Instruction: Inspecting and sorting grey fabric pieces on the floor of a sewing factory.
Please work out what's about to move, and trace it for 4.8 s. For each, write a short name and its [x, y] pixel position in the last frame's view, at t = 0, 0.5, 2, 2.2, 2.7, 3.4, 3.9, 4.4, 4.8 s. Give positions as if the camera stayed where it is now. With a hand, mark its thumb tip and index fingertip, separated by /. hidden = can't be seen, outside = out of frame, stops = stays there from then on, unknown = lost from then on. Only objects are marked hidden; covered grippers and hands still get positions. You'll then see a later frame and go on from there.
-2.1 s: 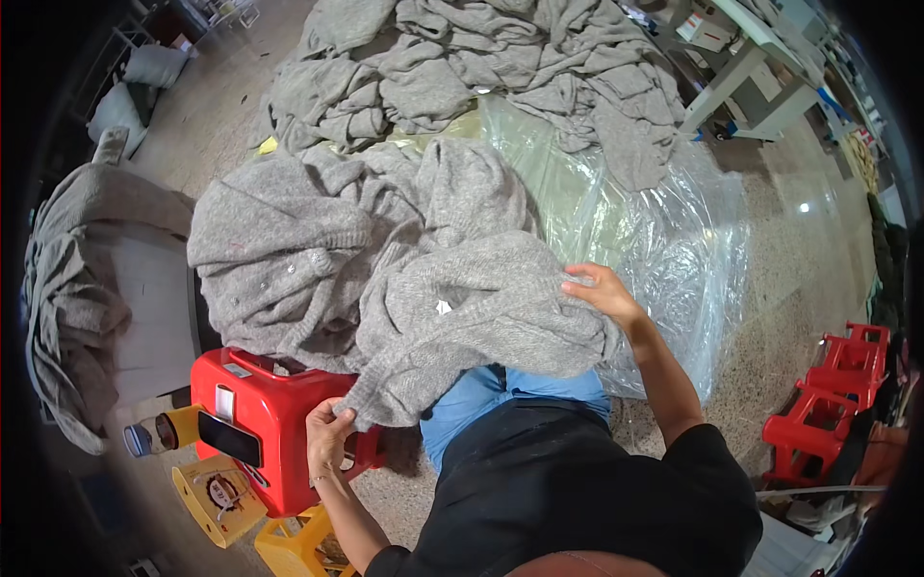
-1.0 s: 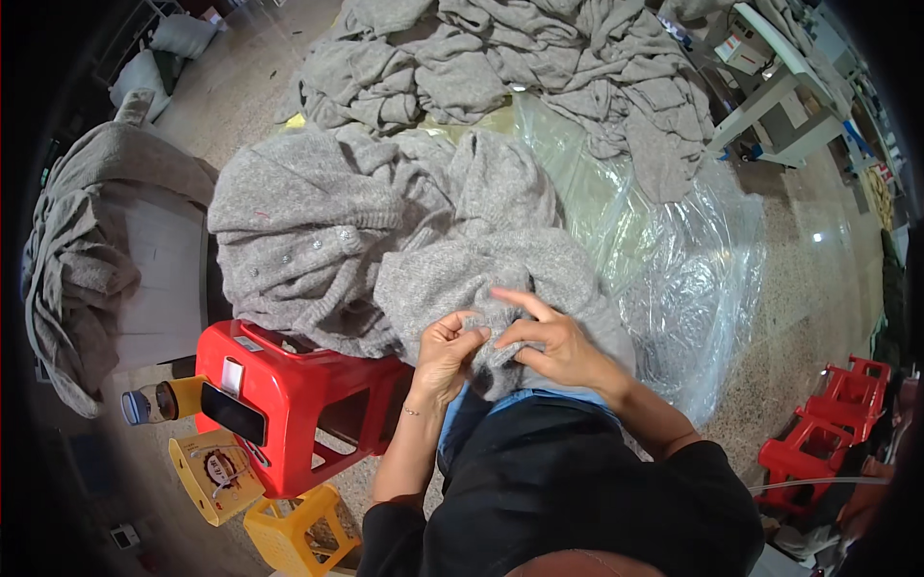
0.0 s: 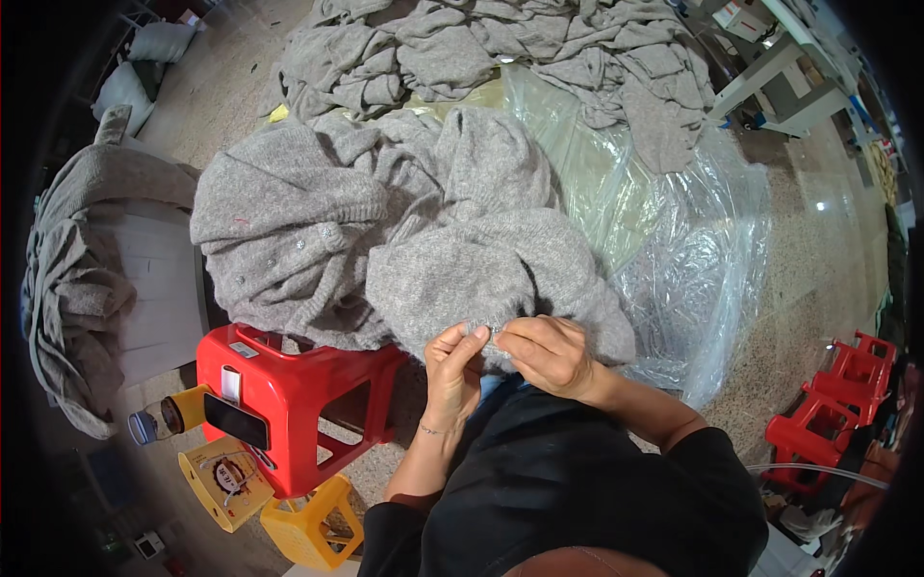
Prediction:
grey knit cardigan: [494, 280] [492, 278] [481, 287] [481, 287] [481, 287] [470, 278] [480, 283] [492, 273] [494, 271]
left hand: [482, 333]/[485, 328] [487, 338]/[487, 326] [247, 396]/[216, 420] [239, 396]/[215, 422] [328, 350]/[288, 350] [505, 317]/[505, 314] [456, 320]/[461, 319] [487, 326]/[486, 315] [486, 320]/[483, 310]
right hand: [509, 343]/[504, 337] [515, 345]/[514, 333] [550, 262]/[552, 264] [551, 263]/[552, 263] [539, 273]/[539, 271] [523, 305]/[521, 283] [514, 301]/[521, 296] [497, 314]/[498, 306] [495, 318]/[503, 316]

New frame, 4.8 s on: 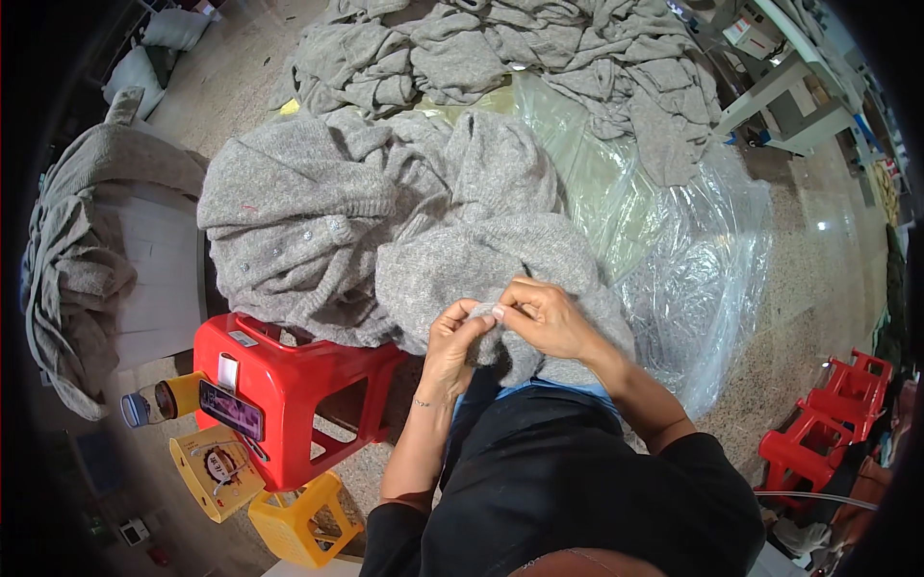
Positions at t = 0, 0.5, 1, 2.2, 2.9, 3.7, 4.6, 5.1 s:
left hand: [490, 320]/[488, 310] [437, 314]/[439, 307] [420, 316]/[427, 311] [486, 343]/[483, 333] [490, 338]/[489, 329] [406, 325]/[411, 318] [479, 328]/[483, 323] [485, 332]/[477, 323]
right hand: [499, 317]/[507, 316] [531, 320]/[535, 306] [591, 307]/[581, 287] [507, 347]/[512, 340] [493, 317]/[498, 312] [566, 315]/[570, 301] [510, 342]/[506, 336] [511, 335]/[501, 319]

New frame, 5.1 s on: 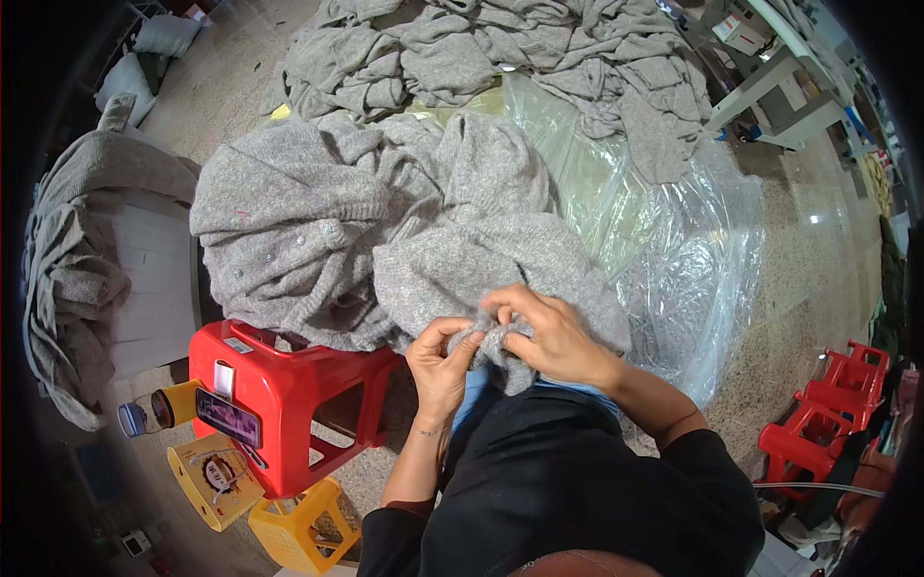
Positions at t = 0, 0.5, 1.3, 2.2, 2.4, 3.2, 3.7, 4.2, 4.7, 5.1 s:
grey knit cardigan: [494, 274] [494, 280] [494, 282] [472, 312] [478, 312] [494, 285] [493, 281] [501, 286] [503, 298] [496, 288]
left hand: [481, 333]/[473, 324] [477, 344]/[473, 339] [475, 355]/[479, 348] [326, 385]/[335, 372] [416, 328]/[423, 319] [469, 320]/[465, 309] [472, 328]/[467, 316] [439, 314]/[437, 301] [428, 323]/[435, 319] [478, 331]/[478, 322]
right hand: [507, 335]/[496, 319] [502, 348]/[505, 346] [501, 355]/[516, 354] [485, 378]/[454, 368] [517, 290]/[502, 264] [482, 320]/[490, 317] [479, 312]/[486, 312] [479, 338]/[480, 329] [592, 296]/[573, 271] [508, 341]/[508, 336]

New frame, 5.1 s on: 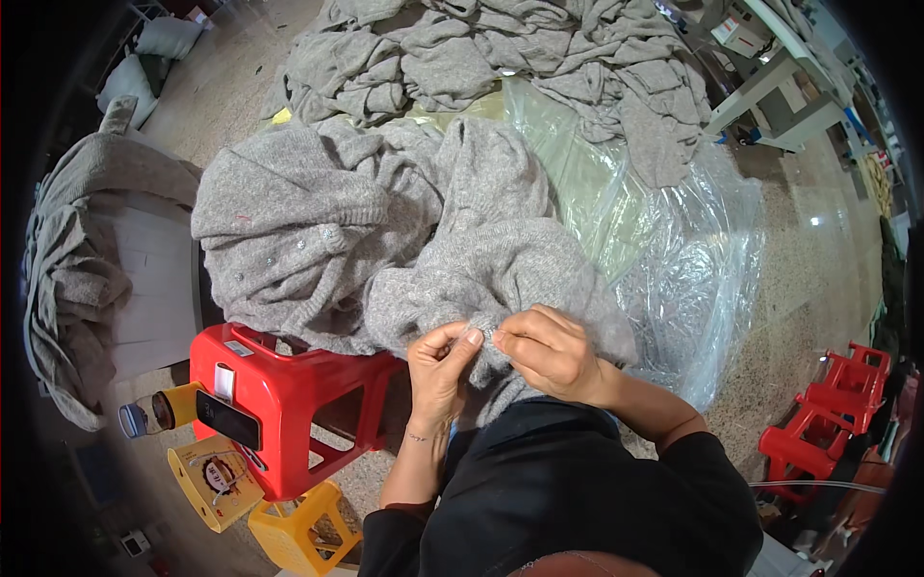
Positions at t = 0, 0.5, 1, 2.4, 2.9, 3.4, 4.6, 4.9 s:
grey knit cardigan: [494, 293] [492, 294] [492, 295] [808, 376] [722, 135] [627, 38] stops
grey knit cardigan: [286, 206] [286, 206] [286, 206] [286, 206] [286, 206] [286, 206] [369, 198] [378, 162]
left hand: [476, 336]/[476, 327] [483, 343]/[474, 336] [475, 340]/[471, 334] [507, 320]/[505, 313] [448, 335]/[445, 330] [426, 327]/[423, 324] [434, 181]/[448, 141] [163, 85]/[186, 30]
right hand: [506, 345]/[505, 341] [516, 346]/[494, 333] [503, 354]/[504, 340] [860, 413]/[865, 379] [832, 76]/[843, 76] [582, 246]/[577, 239] [427, 264]/[433, 235] [476, 233]/[475, 197]

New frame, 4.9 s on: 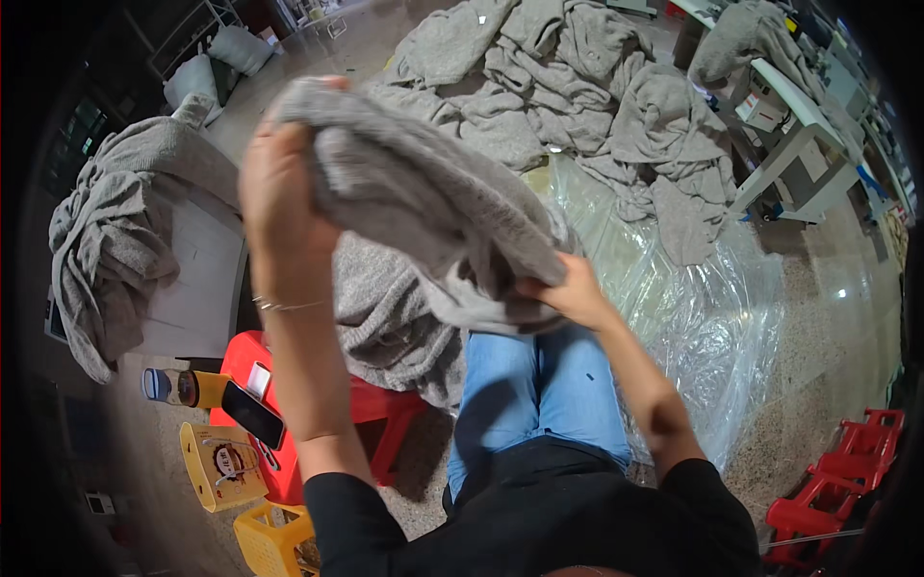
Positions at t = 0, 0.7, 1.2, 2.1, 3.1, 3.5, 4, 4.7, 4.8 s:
grey knit cardigan: [440, 216] [544, 359] [544, 364] [532, 345] stops
left hand: [309, 106]/[337, 71] [455, 358]/[453, 355] [431, 364]/[426, 371] [489, 376]/[484, 366] [490, 378]/[490, 370] [496, 389]/[495, 375] [514, 391]/[514, 370] [506, 379]/[508, 373] [501, 376]/[504, 371]
right hand: [519, 287]/[521, 258] [700, 326]/[704, 315] [718, 301]/[721, 294] [535, 363]/[531, 349] [517, 387]/[514, 374] [522, 386]/[518, 373] [527, 383]/[525, 373] [513, 370]/[513, 356] [515, 378]/[519, 364]

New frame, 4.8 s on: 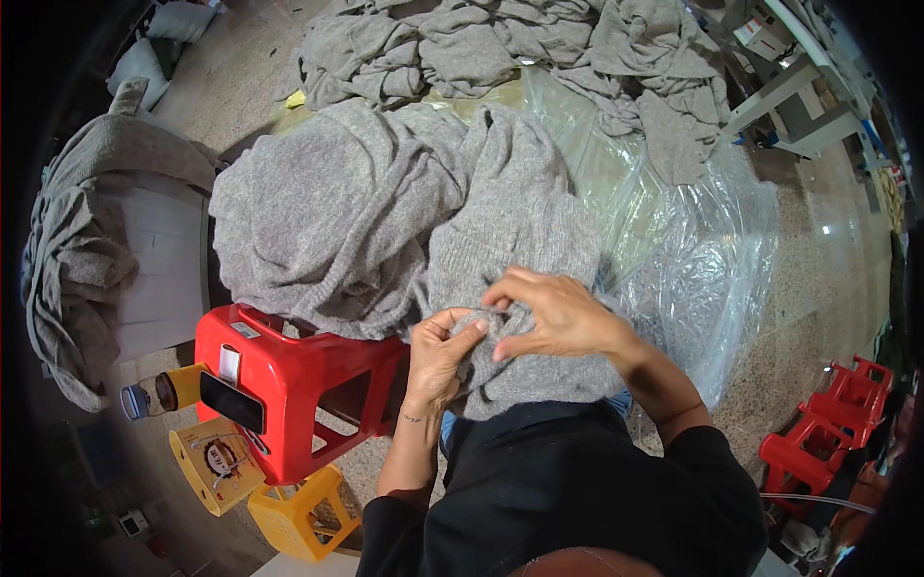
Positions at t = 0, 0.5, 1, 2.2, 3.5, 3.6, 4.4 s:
left hand: [483, 325]/[485, 318] [484, 332]/[484, 323] [486, 323]/[485, 318] [423, 310]/[434, 313] [508, 322]/[502, 308] [508, 324]/[504, 310] [487, 334]/[490, 316]
right hand: [499, 329]/[502, 311] [502, 330]/[509, 319] [496, 323]/[498, 310] [607, 303]/[599, 283] [540, 331]/[527, 312] [542, 331]/[527, 312] [559, 306]/[554, 293]

